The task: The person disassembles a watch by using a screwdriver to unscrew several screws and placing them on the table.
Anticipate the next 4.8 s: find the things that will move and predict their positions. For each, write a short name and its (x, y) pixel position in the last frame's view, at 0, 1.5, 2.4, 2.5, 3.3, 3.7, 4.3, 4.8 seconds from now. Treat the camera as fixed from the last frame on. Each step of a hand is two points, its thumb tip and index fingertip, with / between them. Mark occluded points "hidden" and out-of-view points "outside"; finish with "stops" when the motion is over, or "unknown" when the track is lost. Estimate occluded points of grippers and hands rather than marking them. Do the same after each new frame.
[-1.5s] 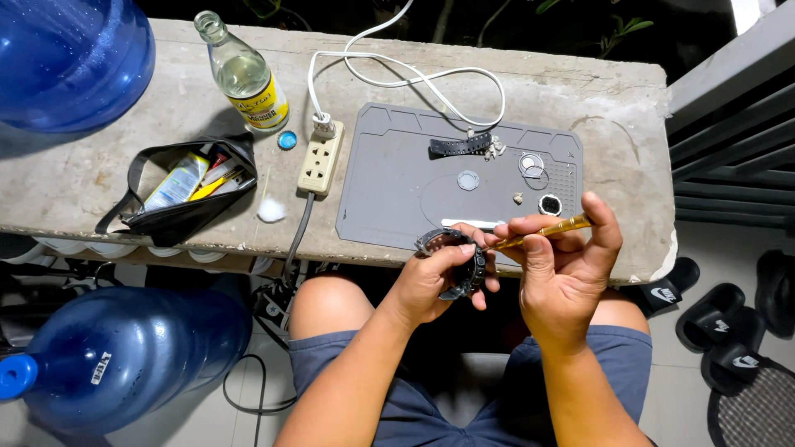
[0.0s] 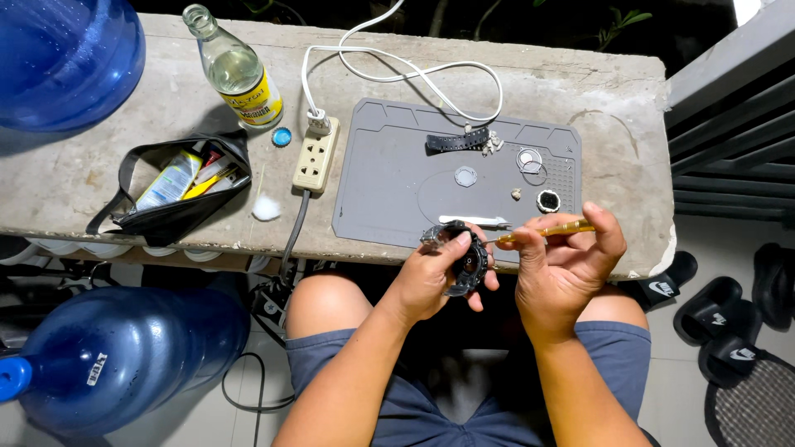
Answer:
gold precision screwdriver: (542, 232) (535, 232) (534, 229) (535, 227) (539, 221) (538, 218) (556, 210) (514, 233)
right hand: (526, 229)/(592, 208) (516, 238)/(562, 210) (526, 235)/(573, 199) (528, 232)/(574, 195) (533, 223)/(581, 185) (532, 221)/(582, 177) (554, 208)/(611, 162) (492, 238)/(487, 240)

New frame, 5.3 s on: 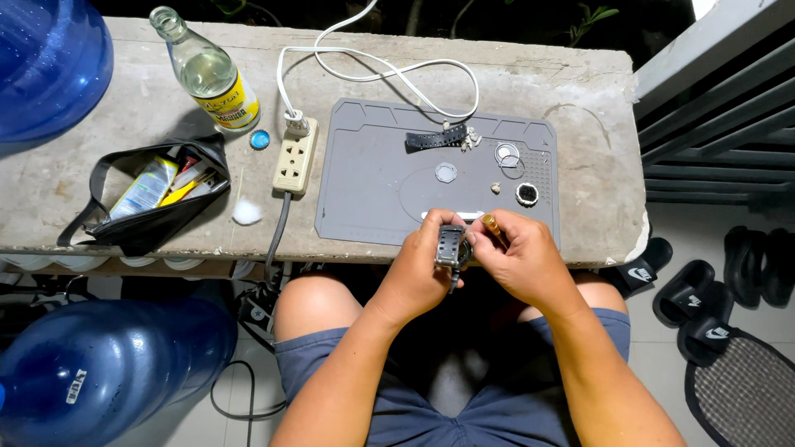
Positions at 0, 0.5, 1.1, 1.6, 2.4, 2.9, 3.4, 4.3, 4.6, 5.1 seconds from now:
black wristwatch: (455, 251) (454, 245) (466, 245) (478, 240) (502, 198) (500, 174) (499, 183) (527, 182) (529, 185) (531, 178)
gold precision screwdriver: (493, 228) (493, 223) (581, 194) (564, 161) (571, 166) (559, 165) (551, 177) (582, 178) (588, 180) (590, 182)
left hand: (462, 268)/(455, 230) (465, 251)/(459, 224) (464, 221)/(471, 219) (476, 216)/(484, 216) (513, 183)/(511, 170) (499, 156)/(514, 145) (497, 163)/(512, 152) (528, 185)/(534, 157) (521, 187)/(525, 161) (535, 190)/(545, 162)
right hand: (475, 237)/(475, 241) (474, 230)/(472, 234) (561, 200)/(560, 198) (558, 167)/(558, 167) (567, 172)/(557, 164) (526, 168)/(520, 155) (515, 181)/(515, 166) (542, 175)/(542, 159) stops

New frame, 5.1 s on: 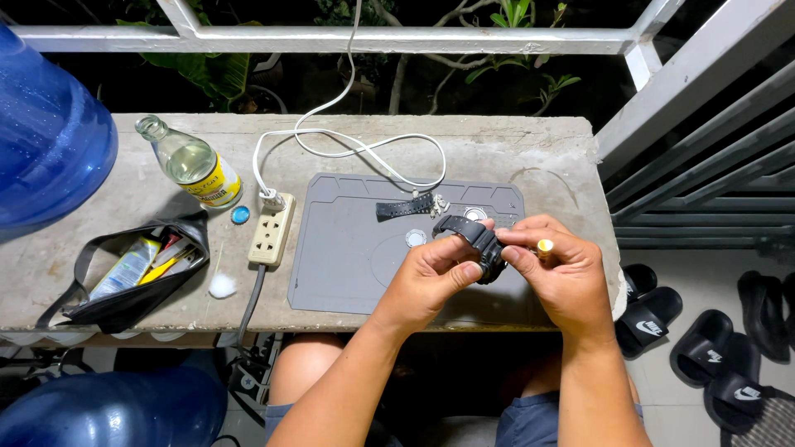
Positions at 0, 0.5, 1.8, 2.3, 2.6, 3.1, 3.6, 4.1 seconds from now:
black wristwatch: (484, 248) (478, 245) (450, 243) (446, 259) (449, 260) stops
gold precision screwdriver: (543, 250) (523, 250) (543, 240) (529, 244) (523, 242) (517, 252) (521, 253) (514, 248)
left hand: (486, 261)/(494, 233) (484, 262)/(464, 223) (429, 225)/(452, 210) (439, 230)/(460, 234) (445, 235)/(465, 235) (447, 232)/(463, 232) (456, 234)/(474, 235) (451, 231)/(466, 234)
right hand: (501, 249)/(500, 231) (492, 265)/(491, 225) (537, 240)/(522, 218) (541, 241)/(539, 214) (529, 239)/(538, 231) (514, 251)/(529, 246) (498, 251)/(560, 228) (491, 247)/(542, 224)

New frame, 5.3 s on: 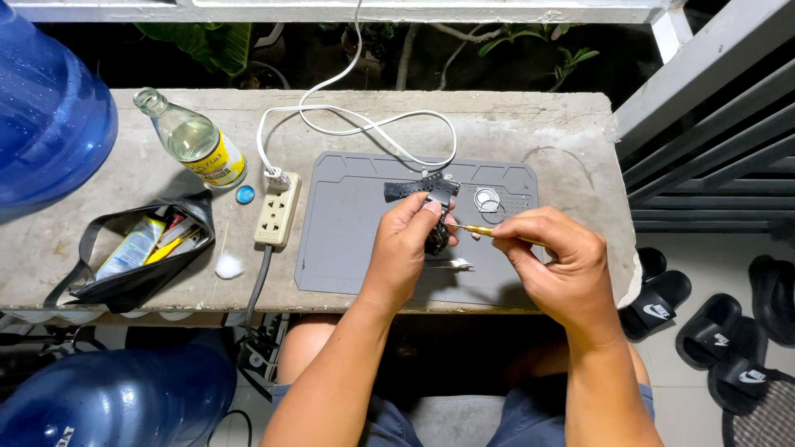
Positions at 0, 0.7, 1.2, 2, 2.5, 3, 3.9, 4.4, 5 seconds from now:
black wristwatch: (436, 223) (439, 226) (443, 229) (445, 228) (451, 224) (459, 231) (469, 234) (456, 226) (450, 219)
gold precision screwdriver: (499, 233) (508, 238) (515, 232) (511, 233) (520, 241) (519, 244) (525, 235) (531, 231) (556, 203)
left hand: (435, 205)/(450, 205) (439, 206)/(455, 207) (441, 204)/(458, 207) (447, 206)/(458, 206) (472, 240)/(469, 208) (480, 250)/(480, 210) (483, 255)/(489, 210) (469, 241)/(471, 199) (471, 236)/(470, 196)
right hand: (495, 231)/(492, 232) (508, 227)/(500, 240) (508, 230)/(513, 220) (513, 236)/(506, 232) (512, 241)/(499, 228) (496, 246)/(488, 233) (494, 238)/(492, 242) (503, 235)/(501, 235) (539, 208)/(545, 209)

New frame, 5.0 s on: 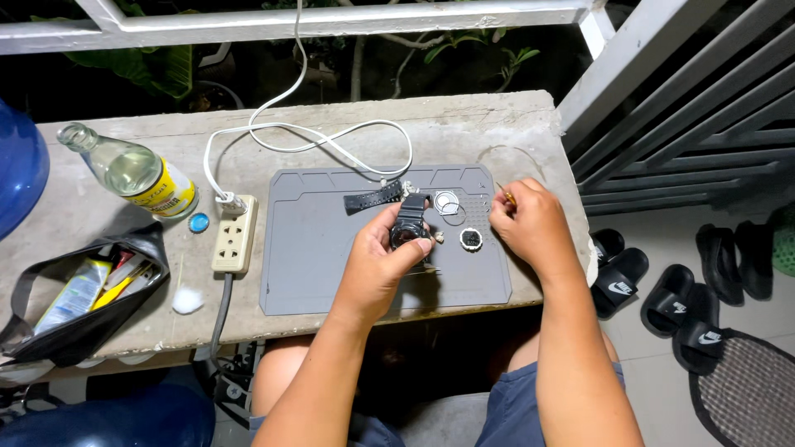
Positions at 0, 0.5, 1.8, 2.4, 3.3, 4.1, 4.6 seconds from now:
black wristwatch: (409, 227) (402, 223) (379, 222) (382, 221) (382, 218) stops
gold precision screwdriver: (511, 200) (534, 184) (438, 238) (448, 249) (434, 253) (438, 254) (441, 253)
left hand: (430, 242)/(425, 203) (420, 234)/(417, 200) (388, 217)/(401, 202) (397, 221)/(403, 199) stops
right hand: (496, 206)/(502, 206) (534, 200)/(519, 165) (454, 244)/(438, 235) (443, 250)/(439, 256) (436, 247)/(438, 265) (428, 250)/(437, 260) (428, 251)/(437, 255)

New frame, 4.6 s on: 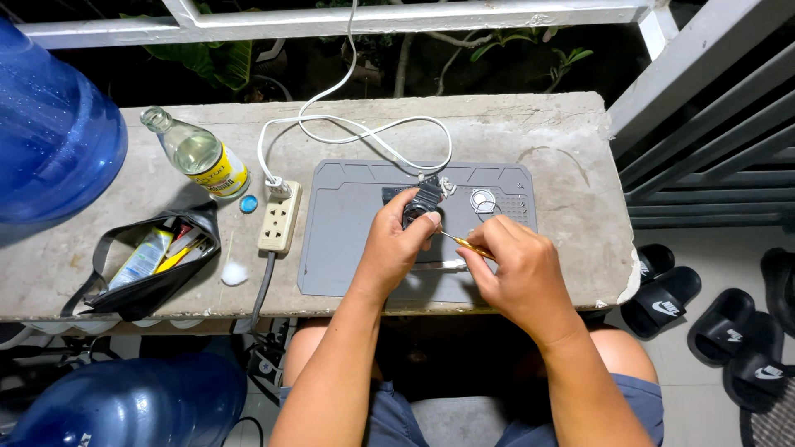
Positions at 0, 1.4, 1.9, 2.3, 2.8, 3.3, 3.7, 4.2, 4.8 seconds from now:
black wristwatch: (422, 207) (435, 217) (438, 222) (449, 224) (446, 221) (448, 218) (448, 218) (447, 228) (446, 230)
gold precision screwdriver: (475, 248) (486, 246) (496, 237) (490, 235) (491, 233) (499, 233) (496, 229) (502, 233) (557, 218)
left hand: (434, 217)/(439, 199) (449, 220)/(453, 212) (452, 215)/(458, 204) (461, 218)/(465, 207) (461, 217)/(462, 200) (462, 225)/(467, 204) (458, 216)/(460, 203) (452, 209)/(462, 204) (446, 211)/(461, 205)
right hand: (461, 246)/(471, 250) (478, 254)/(478, 237) (487, 238)/(480, 230) (474, 233)/(470, 233) (475, 232)/(469, 234) (463, 234)/(459, 238) (477, 231)/(475, 233) (481, 235)/(480, 238) (542, 221)/(547, 219)

